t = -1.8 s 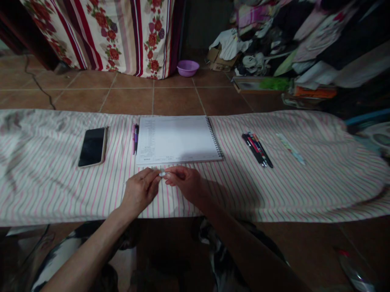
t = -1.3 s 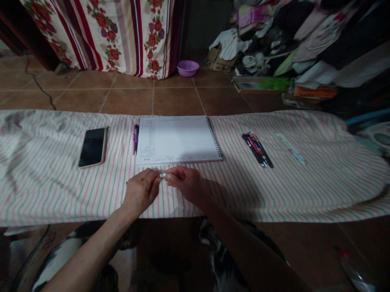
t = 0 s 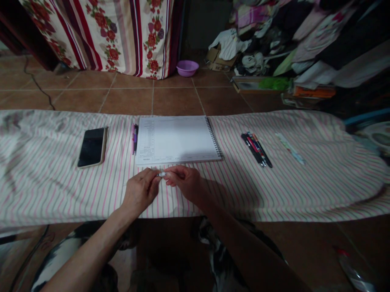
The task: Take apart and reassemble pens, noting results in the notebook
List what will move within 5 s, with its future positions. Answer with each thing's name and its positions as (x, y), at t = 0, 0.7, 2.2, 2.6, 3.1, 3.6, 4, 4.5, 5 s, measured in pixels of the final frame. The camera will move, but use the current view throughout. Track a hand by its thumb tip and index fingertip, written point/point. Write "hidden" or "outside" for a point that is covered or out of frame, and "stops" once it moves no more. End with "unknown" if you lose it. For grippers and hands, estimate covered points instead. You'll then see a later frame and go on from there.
black and clear pen: (161, 174) (164, 174) (168, 167) (169, 166) (171, 168) (171, 168) (173, 168) (170, 170) (170, 170)
left hand: (159, 178)/(160, 174) (162, 181)/(165, 171) (148, 170)/(161, 166) (151, 172)/(162, 166) (155, 177)/(164, 169) (156, 178)/(163, 170) (156, 178)/(162, 171) (150, 177)/(162, 170) (153, 178)/(162, 171)
right hand: (167, 173)/(164, 173) (169, 172)/(167, 172) (185, 156)/(183, 162) (188, 156)/(183, 161) (188, 157)/(181, 163) (188, 157)/(181, 164) (189, 157)/(182, 164) (186, 158)/(178, 165) (187, 157)/(179, 161)

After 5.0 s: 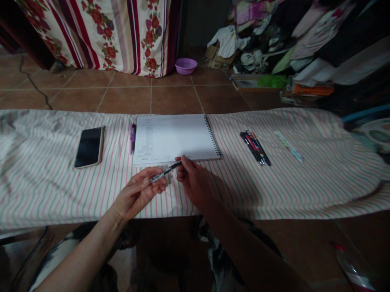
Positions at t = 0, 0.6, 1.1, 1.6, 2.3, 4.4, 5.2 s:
black and clear pen: (168, 170) (168, 169) (163, 163) (172, 166) (188, 168) (170, 159) (179, 161)
left hand: (151, 178)/(160, 171) (152, 181)/(159, 174) (152, 175)/(156, 168) (166, 183)/(169, 173) (170, 173)/(173, 176) (145, 176)/(148, 171) (141, 173)/(145, 167)
right hand: (185, 156)/(177, 161) (179, 155)/(173, 160) (174, 162)/(175, 155) (176, 164)/(169, 157) (176, 159)/(175, 156) (154, 149)/(154, 153) (164, 151)/(164, 156)

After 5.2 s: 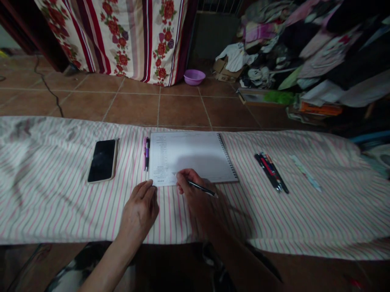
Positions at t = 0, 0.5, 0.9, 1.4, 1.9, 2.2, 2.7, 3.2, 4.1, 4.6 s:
black and clear pen: (196, 186) (184, 205) (191, 200) (199, 190) (195, 187) (190, 187) (187, 186) (187, 186) (187, 186) (193, 184)
left hand: (155, 194)/(158, 187) (157, 194)/(160, 182) stops
right hand: (181, 174)/(180, 178) (168, 191)/(167, 190) (175, 188)/(174, 189) (183, 178)/(183, 177) (177, 178)/(178, 184) (174, 179)/(174, 185) (171, 178)/(173, 184) (173, 178)/(173, 184) (171, 180)/(172, 185) (176, 177)/(177, 182)

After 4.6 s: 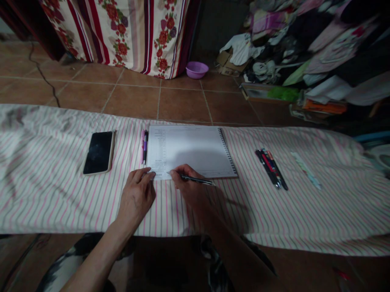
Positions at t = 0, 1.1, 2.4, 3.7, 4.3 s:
black and clear pen: (192, 178) hidden (220, 180) (293, 168) (348, 178)
left hand: (151, 181)/(157, 174) (165, 188)/(173, 181) (177, 189)/(183, 182) (191, 191)/(193, 184) (193, 194)/(194, 185)

